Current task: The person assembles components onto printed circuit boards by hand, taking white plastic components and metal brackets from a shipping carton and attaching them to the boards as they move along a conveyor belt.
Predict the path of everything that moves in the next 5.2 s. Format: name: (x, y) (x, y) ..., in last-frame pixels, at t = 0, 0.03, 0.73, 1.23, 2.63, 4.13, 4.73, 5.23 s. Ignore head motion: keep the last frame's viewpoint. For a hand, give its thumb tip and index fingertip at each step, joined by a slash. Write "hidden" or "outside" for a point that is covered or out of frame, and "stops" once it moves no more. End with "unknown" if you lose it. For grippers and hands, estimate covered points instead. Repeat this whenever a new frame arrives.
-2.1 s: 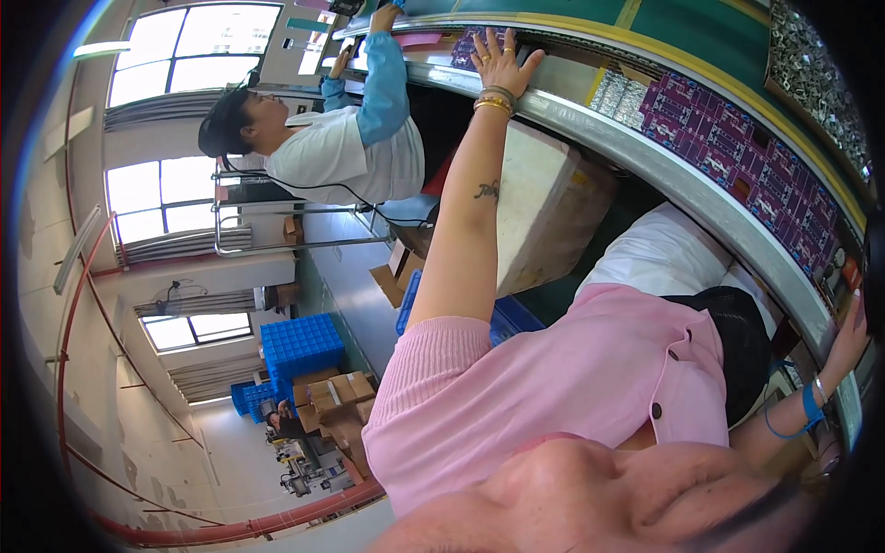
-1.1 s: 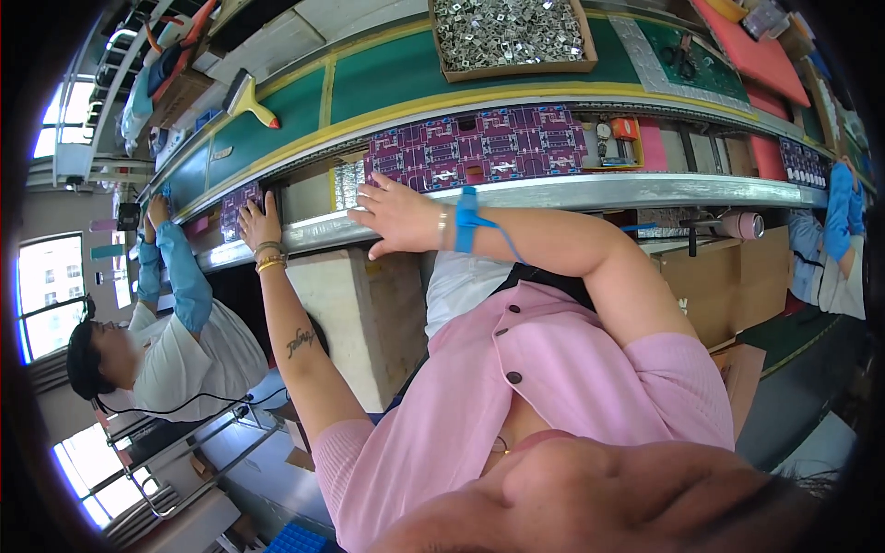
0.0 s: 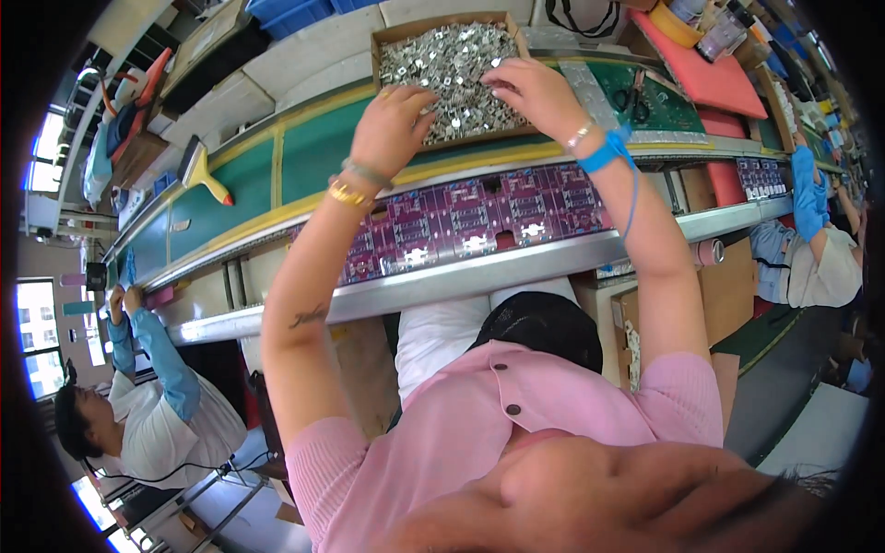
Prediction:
small metal bracket: hidden hidden (502, 81) (572, 174) hidden hidden hidden hidden
small metal bracket: hidden hidden hidden hidden hidden (544, 174) (524, 180) (523, 181)
left hand: (428, 125)/(430, 105) (438, 111)/(439, 93) (454, 91)/(457, 81) (462, 90)/(463, 84) (446, 200)/(449, 188) (428, 122)/(425, 119) (421, 114)/(418, 105) (421, 110)/(418, 101)
right hand: (501, 98)/(493, 84) (495, 90)/(487, 77) (505, 83)/(498, 78) (591, 190)/(580, 175) (521, 106)/(522, 99) (545, 180)/(538, 170) (528, 191)/(528, 180) (514, 113)/(512, 102)

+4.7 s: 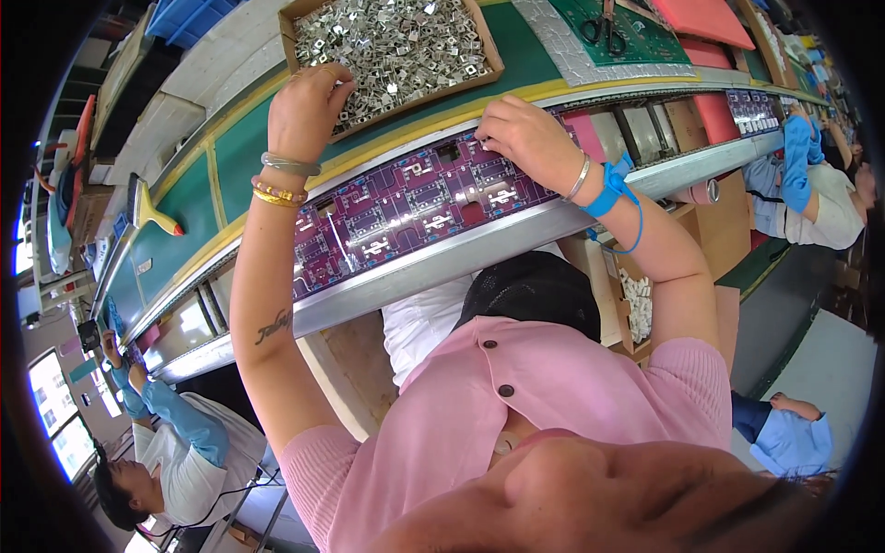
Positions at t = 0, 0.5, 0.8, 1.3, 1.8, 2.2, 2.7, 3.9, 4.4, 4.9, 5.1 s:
small metal bracket: hidden hidden (344, 158) (354, 199) hidden hidden hidden hidden hidden hidden hidden
small metal bracket: hidden hidden hidden (449, 65) (547, 147) (570, 174) hidden hidden hidden hidden hidden
small metal bracket: hidden hidden hidden hidden hidden hidden hidden (506, 170) (507, 193) (503, 195) hidden
small metal bracket: hidden hidden hidden hidden hidden hidden hidden hidden hidden (372, 209) (378, 252)
left hand: (350, 88)/(344, 79) (346, 86)/(342, 76) (346, 161)/(339, 148) (360, 205)/(350, 197) (363, 107)/(366, 92) (359, 98)/(365, 79) (386, 201)/(389, 182) (390, 162)/(384, 156) (355, 108)/(358, 97) (368, 223)/(366, 209) (374, 258)/(374, 247)
right hand: (491, 151)/(489, 139) (459, 65)/(454, 53) (454, 55)/(450, 50) (461, 69)/(457, 55) (559, 155)/(559, 141) (577, 183)/(575, 173) (497, 115)/(488, 100) (515, 175)/(513, 157) (522, 206)/(517, 194) (524, 207)/(509, 193) (513, 245)/(495, 224)

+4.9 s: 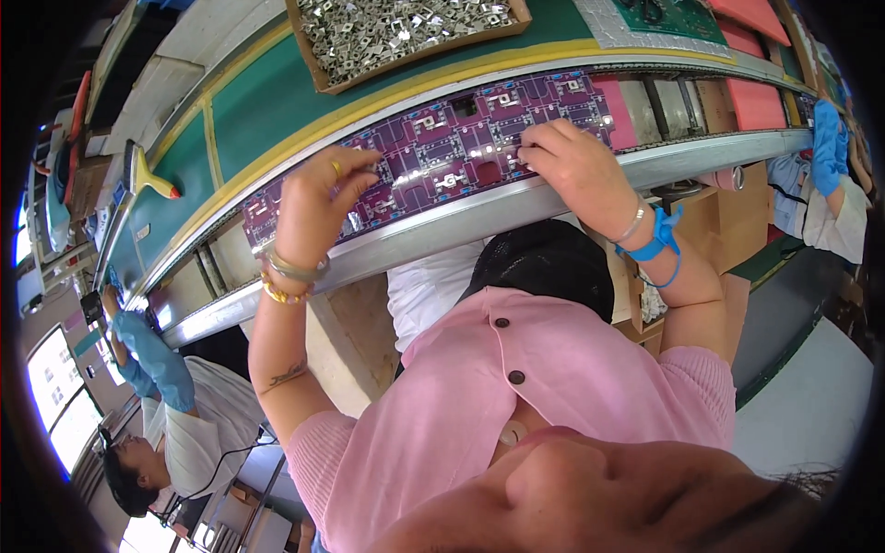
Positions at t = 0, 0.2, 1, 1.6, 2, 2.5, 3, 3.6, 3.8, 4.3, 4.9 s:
purple circuit board: (543, 124) (543, 124) (543, 124) (543, 124) (543, 124) (714, 105) (736, 102) stops
purple circuit board: (420, 158) (420, 158) (420, 158) (420, 158) (420, 158) (661, 103) (693, 102) stops
purple circuit board: (283, 210) (283, 210) (283, 210) (283, 210) (276, 223) (610, 105) (654, 100) stops
purple circuit board: hidden hidden hidden hidden hidden (277, 229) (417, 159) (431, 156) stops
small metal bracket: (379, 165) (384, 211) hidden hidden hidden hidden hidden hidden hidden hidden hidden
small metal bracket: hidden hidden hidden hidden hidden hidden hidden (459, 25) (479, 84) (460, 112) (458, 112)
small metal bracket: hidden hidden hidden hidden hidden hidden hidden hidden hidden (372, 34) (384, 144)
left hand: (374, 179)/(372, 164) (380, 217)/(381, 205) (391, 213)/(388, 209) (373, 203)/(374, 188) (363, 187)/(352, 167) (247, 206)/(240, 218) (346, 168)/(330, 172) (364, 16)/(360, 8) (362, 16)/(358, 11) (367, 50)/(373, 33) (381, 155)/(379, 140)
right hand: (545, 171)/(529, 154) (531, 212)/(513, 188) (506, 228)/(497, 222) (501, 227)/(491, 220) (404, 264)/(384, 246) (575, 157)/(581, 136) outside (472, 36)/(470, 21) (488, 91)/(487, 74) (475, 121)/(471, 108) outside

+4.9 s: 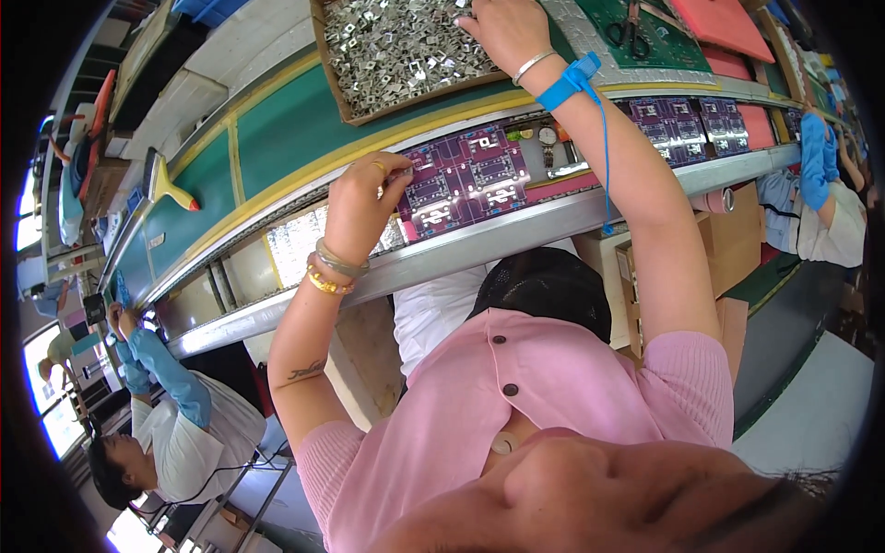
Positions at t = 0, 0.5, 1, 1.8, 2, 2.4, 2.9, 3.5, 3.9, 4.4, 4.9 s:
small metal bracket: hidden (465, 53) (530, 173) (499, 195) (499, 196) (499, 196) (499, 196) (499, 196) (499, 196) (499, 196) hidden
small metal bracket: hidden hidden hidden (407, 90) (410, 148) (430, 215) (437, 218) (436, 218) (438, 218) (435, 215) hidden
left hand: (409, 178)/(408, 165) (417, 173)/(414, 164) (413, 168)/(414, 157) (402, 101)/(400, 92) (408, 168)/(410, 151) (420, 225)/(422, 209) (428, 233)/(431, 215) (426, 235)/(428, 219) (428, 241)/(432, 223) (426, 227)/(424, 212) (426, 228)/(426, 203)
right hand: (471, 22)/(482, 20) (474, 63)/(471, 49) (532, 181)/(529, 162) (514, 204)/(507, 193) (502, 141)/(494, 128) (445, 13)/(451, 10) (453, 26)/(445, 4) (472, 31)/(463, 12) (447, 25)/(429, 11) (466, 21)/(462, 13) (595, 129)/(596, 115)

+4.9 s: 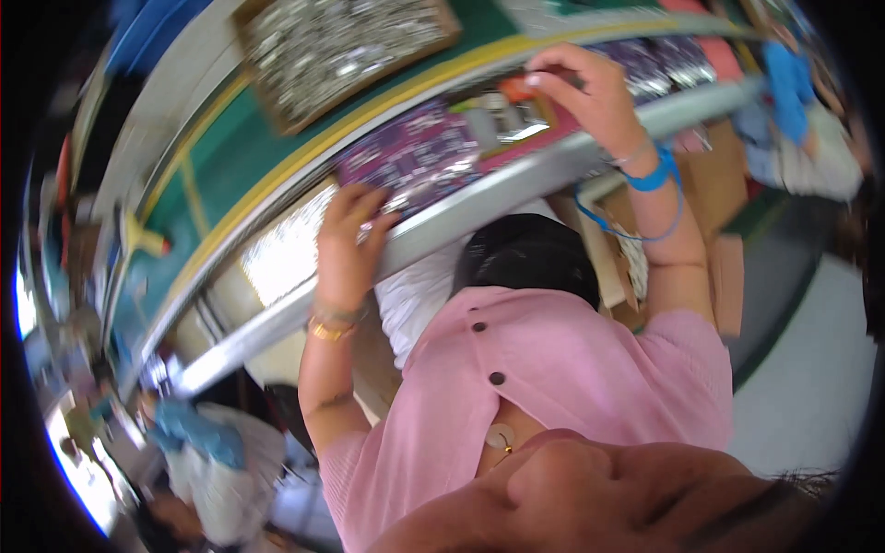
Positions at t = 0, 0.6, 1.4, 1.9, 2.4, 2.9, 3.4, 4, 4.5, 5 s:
purple circuit board: (408, 159) (383, 144) (505, 94) (544, 85) (564, 91) stops
left hand: (383, 219)/(376, 195) (330, 183)/(304, 202) (447, 137)/(414, 136) (502, 121)/(464, 115) (491, 137)/(463, 120) (502, 174)/(481, 152) (512, 179)/(491, 156) (586, 231)/(595, 214) (577, 217)/(581, 198) (583, 224)/(575, 209)
right hand: (534, 81)/(533, 67) (777, 339)/(782, 341) (656, 258)/(658, 257) (610, 281)/(624, 274) (634, 273)/(632, 273) (632, 225)/(654, 237) (627, 225)/(644, 243) (619, 226)/(641, 233) (611, 228)/(630, 236) (613, 227)/(633, 232)

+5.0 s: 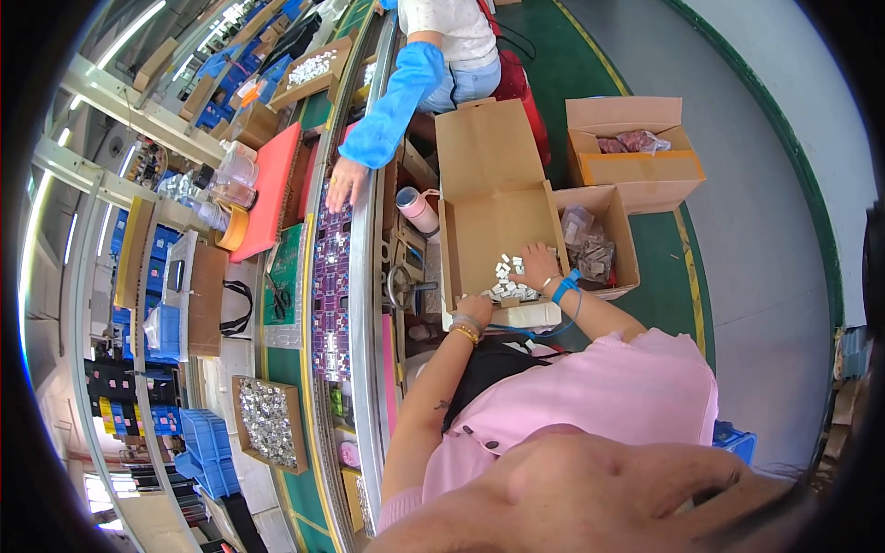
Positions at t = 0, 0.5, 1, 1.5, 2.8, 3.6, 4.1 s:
handful of white plastic components: hidden hidden hidden hidden hidden (356, 363) (349, 383)
white plastic component: hidden hidden hidden hidden hidden (349, 346) (336, 314)
left hand: (499, 309)/(485, 311) (500, 310)/(484, 310) (496, 310)/(480, 310) (492, 312)/(477, 309) (388, 299)/(393, 284) (336, 363)/(332, 338) (330, 375)/(332, 358)
right hand: (513, 279)/(528, 255) (512, 276)/(525, 254) (510, 281)/(521, 263) (502, 261)/(505, 255) (385, 326)/(371, 308) (358, 353)/(343, 341) (344, 316)/(331, 309)

